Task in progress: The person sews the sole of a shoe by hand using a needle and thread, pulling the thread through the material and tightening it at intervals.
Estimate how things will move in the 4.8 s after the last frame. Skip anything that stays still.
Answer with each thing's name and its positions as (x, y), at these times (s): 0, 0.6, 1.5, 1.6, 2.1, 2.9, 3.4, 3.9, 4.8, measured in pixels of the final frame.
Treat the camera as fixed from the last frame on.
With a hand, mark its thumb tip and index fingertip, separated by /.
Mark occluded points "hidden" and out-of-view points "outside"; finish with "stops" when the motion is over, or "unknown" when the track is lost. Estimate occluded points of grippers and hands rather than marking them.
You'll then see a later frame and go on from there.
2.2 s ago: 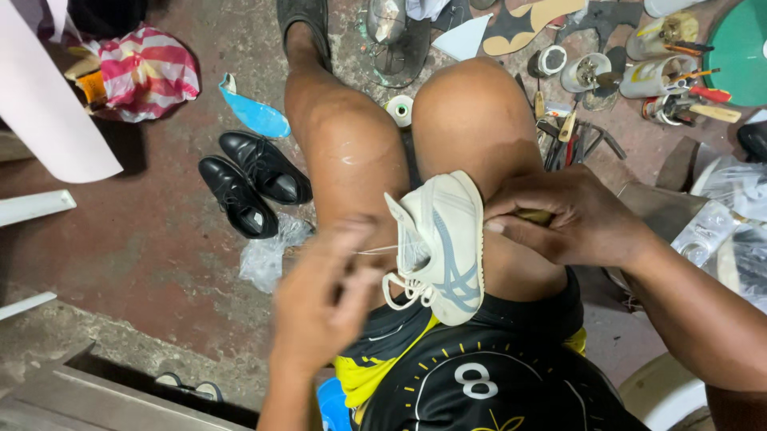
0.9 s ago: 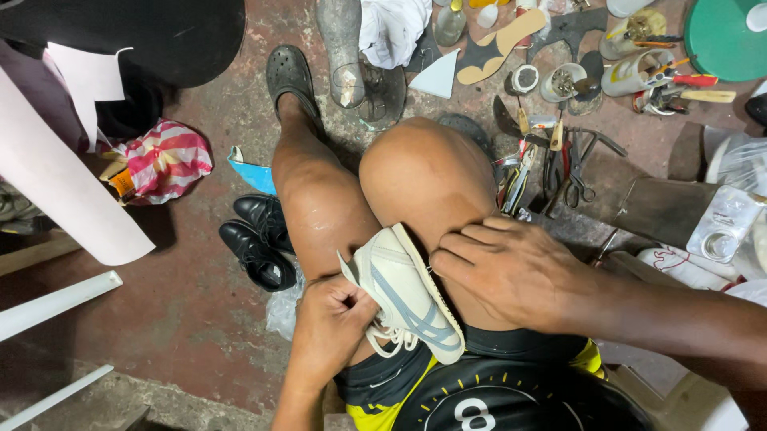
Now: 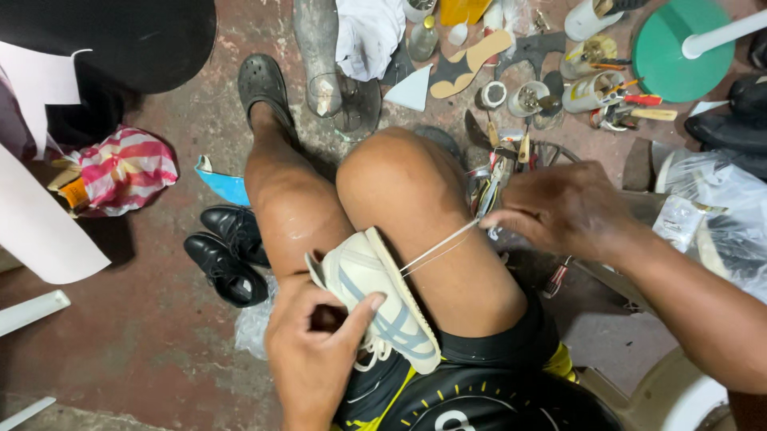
cream sneaker with blue-grey stripes: (381, 299) (398, 289) (383, 292) (378, 292) (394, 282) (375, 296) (377, 297) (376, 296) (381, 281)
wooden-handled sewing awl: (494, 219) (429, 253) (436, 259) (437, 260) (441, 263) (428, 269) (469, 279) (474, 246) (431, 230)
white sewing thread: (437, 248) (418, 261) (446, 241) (425, 236) (415, 261) (300, 309) (280, 246) (419, 268) (448, 191)
left hand: (372, 295)/(333, 302) (401, 276)/(396, 256) (457, 322)/(382, 238) (458, 324)/(383, 232) (387, 306)/(364, 278) (211, 323)/(209, 353) (350, 302)/(333, 312) (336, 311)/(334, 297) (384, 309)/(369, 288)
right hand: (483, 224)/(527, 209) (450, 315)/(438, 265) (593, 117)/(601, 118) (661, 119)/(691, 98) (462, 270)/(437, 245) (382, 304)/(385, 250) (439, 323)/(415, 222) (448, 264)/(452, 258) (422, 240)/(428, 260)

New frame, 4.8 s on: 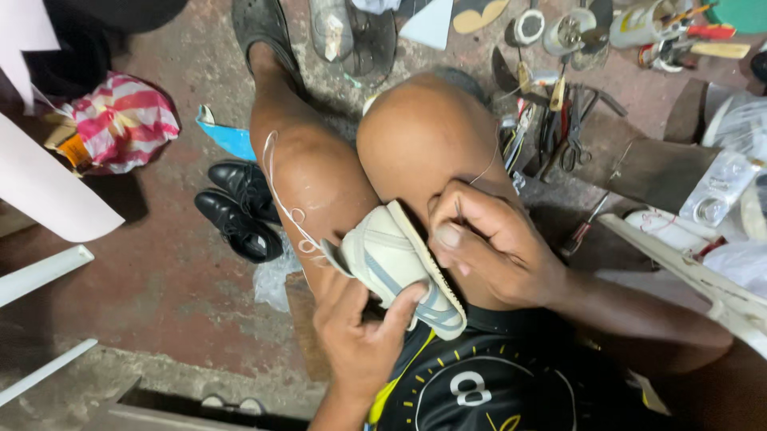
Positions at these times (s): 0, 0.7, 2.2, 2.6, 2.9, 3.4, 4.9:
cream sneaker with blue-grey stripes: (401, 268) (393, 323) (399, 297) (402, 297) (405, 299) (405, 299) (402, 279)
wooden-handled sewing awl: (460, 219) (430, 320) hidden (430, 259) (441, 252) (579, 169) (469, 261)
white sewing thread: (482, 175) (454, 239) (320, 257) (343, 283) (326, 282) (484, 220) (462, 211)
left hand: (404, 298)/(388, 275) (328, 308)/(348, 251) (346, 282)/(335, 321) (320, 293)/(324, 305) (209, 323)/(215, 305) (342, 287)/(358, 235) (380, 281)/(382, 277)
right hand: (450, 231)/(455, 251) (442, 318)/(415, 298) (374, 287)/(379, 286) (388, 263)/(402, 264) (403, 263)/(415, 265) (573, 184)/(554, 168) (477, 266)/(440, 255)

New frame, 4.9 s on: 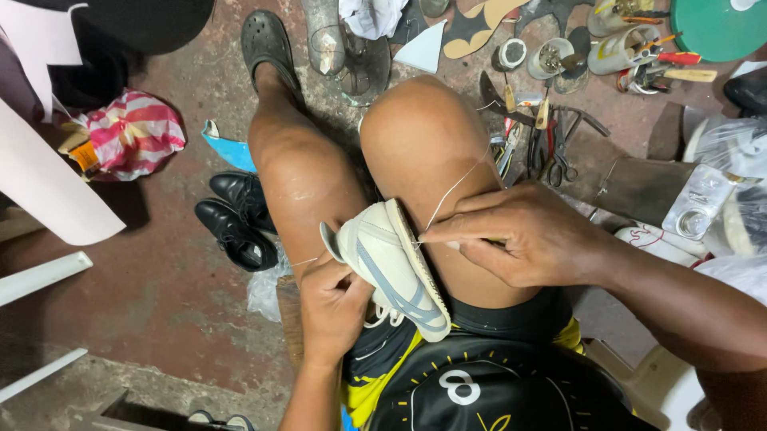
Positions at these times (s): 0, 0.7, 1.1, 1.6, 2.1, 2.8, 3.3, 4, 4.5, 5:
cream sneaker with blue-grey stripes: (393, 268) (392, 264) (396, 266) (399, 273) (391, 273) (385, 267) (383, 271) (398, 257) (416, 262) (399, 260)
wooden-handled sewing awl: (453, 243) (426, 239) (444, 234) (466, 227) (431, 245) (433, 234) (434, 226) (484, 229) hidden hidden
white sewing thread: (447, 198) (447, 198) (393, 238) (302, 306) (414, 246) (456, 184) (411, 235) (442, 224) (445, 233) (415, 253)
left hand: (372, 269)/(374, 266) (384, 261)/(380, 239) (379, 255)/(375, 248) (277, 316)/(287, 316) (362, 262)/(373, 250) (361, 261)/(366, 274) (357, 268)/(367, 280) (421, 280)/(377, 261) (390, 251)/(373, 213) (460, 276)/(397, 192)
right hand: (460, 248)/(427, 237) (434, 244)/(420, 236) (417, 239)/(418, 231) (444, 240)/(430, 230) (440, 250)/(419, 239) (430, 247)/(413, 228) (417, 255)/(453, 216) (489, 241)/(535, 218) (448, 267)/(444, 228) (437, 254)/(438, 240)

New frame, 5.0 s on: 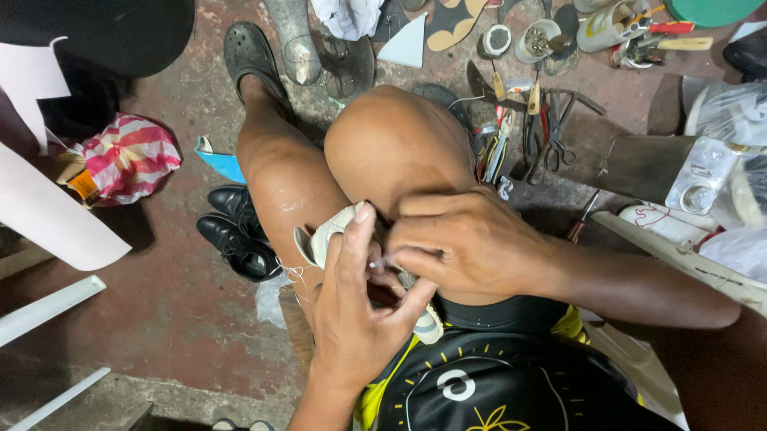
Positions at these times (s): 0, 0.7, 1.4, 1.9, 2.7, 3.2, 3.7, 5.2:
cream sneaker with blue-grey stripes: (372, 271) (373, 270) (361, 282) (365, 274) (372, 271) (367, 274) (377, 278) (365, 310)
wooden-handled sewing awl: hidden hidden (418, 249) (418, 239) (413, 241) (444, 192) (432, 193) (383, 285)
white sewing thread: (386, 263) (417, 216) (288, 278) (302, 269) (393, 242) (410, 240) (406, 249) (301, 259)
left hand: (436, 280)/(361, 204) (445, 275)/(360, 194) (328, 288)/(315, 321) (252, 300)/(236, 284) (328, 270)/(315, 302) (307, 276)/(309, 298) (344, 289)/(334, 299) (285, 282)/(308, 231)
right hand: (413, 259)/(413, 245) (529, 199)/(519, 168) (377, 286)/(375, 211) (367, 275)/(370, 207) (398, 286)/(401, 234) (434, 193)/(430, 214) (423, 210)/(427, 228) (409, 293)/(378, 276)

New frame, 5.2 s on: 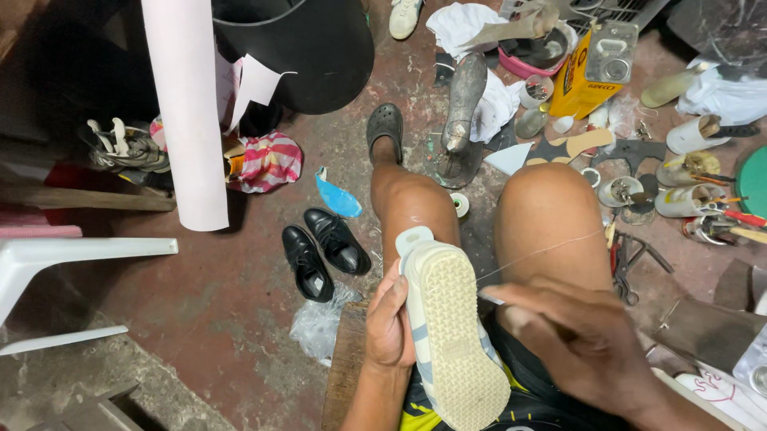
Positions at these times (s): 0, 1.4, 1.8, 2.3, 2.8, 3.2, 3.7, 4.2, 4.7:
cream sneaker with blue-grey stripes: (452, 332) (481, 308) (490, 311) (489, 314) (499, 320) (493, 316) (482, 319) (483, 309) (477, 308)
wooden-handled sewing awl: (497, 302) (526, 293) (533, 294) (558, 296) (571, 291) (561, 301) (551, 297) (541, 293) (532, 289)
white sewing thread: (527, 257) (527, 257) (527, 257) (527, 257) (527, 257) (472, 309) (570, 254) (577, 238) (554, 259)
left hand: (399, 278)/(425, 248) (494, 304)/(491, 292) (505, 310)/(488, 299) (474, 303)/(476, 295) (456, 331)/(447, 290) (431, 297)/(453, 309) (466, 307)/(469, 313) (462, 299)/(470, 300) (464, 294)/(475, 294)
right hand: (518, 317)/(498, 292) (551, 308)/(530, 286) (544, 304)/(534, 292) (534, 300)/(530, 287) (556, 304)/(547, 294) (553, 303)/(538, 293) (560, 316)/(536, 291) (545, 312)/(542, 292) (525, 303)/(558, 271)

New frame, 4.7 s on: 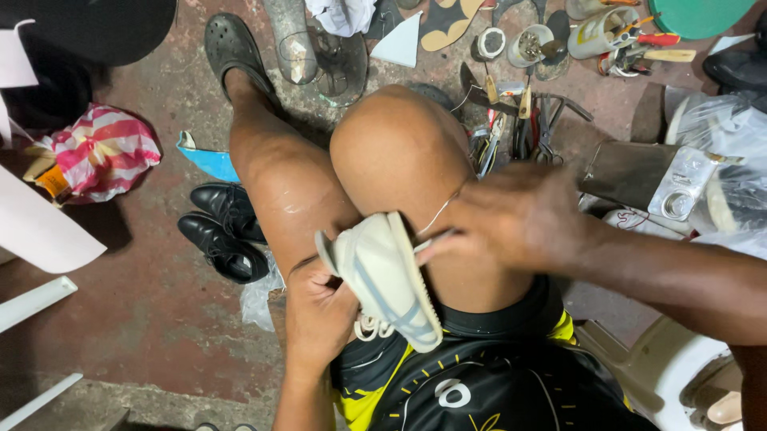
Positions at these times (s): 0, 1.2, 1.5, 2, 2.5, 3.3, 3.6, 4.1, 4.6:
cream sneaker with blue-grey stripes: (385, 279) (404, 276) (391, 274) (391, 293) (385, 285) (374, 286) (368, 281) (376, 280) (374, 277)
wooden-handled sewing awl: (434, 242) (508, 246) (533, 247) (491, 256) (463, 262) (422, 247) (425, 246) (432, 269) (480, 212)
white sewing thread: (434, 220) (422, 236) (431, 268) (444, 230) (424, 246) (302, 291) (301, 266) (405, 247) (416, 239)
left hand: (366, 269)/(379, 263) (363, 272)/(342, 230) (416, 290)/(392, 219) (459, 299)/(379, 223) (453, 293)/(396, 219) (227, 310)/(229, 347) (290, 296)/(273, 271) (342, 273)/(340, 290) (339, 285)/(337, 271)
right hand: (430, 259)/(456, 211) (438, 264)/(429, 218) (491, 265)/(490, 263) (605, 97)/(606, 102) (485, 256)/(465, 220) (376, 283)/(372, 225) (381, 284)/(382, 200) (392, 300)/(384, 202) (446, 229)/(456, 228)

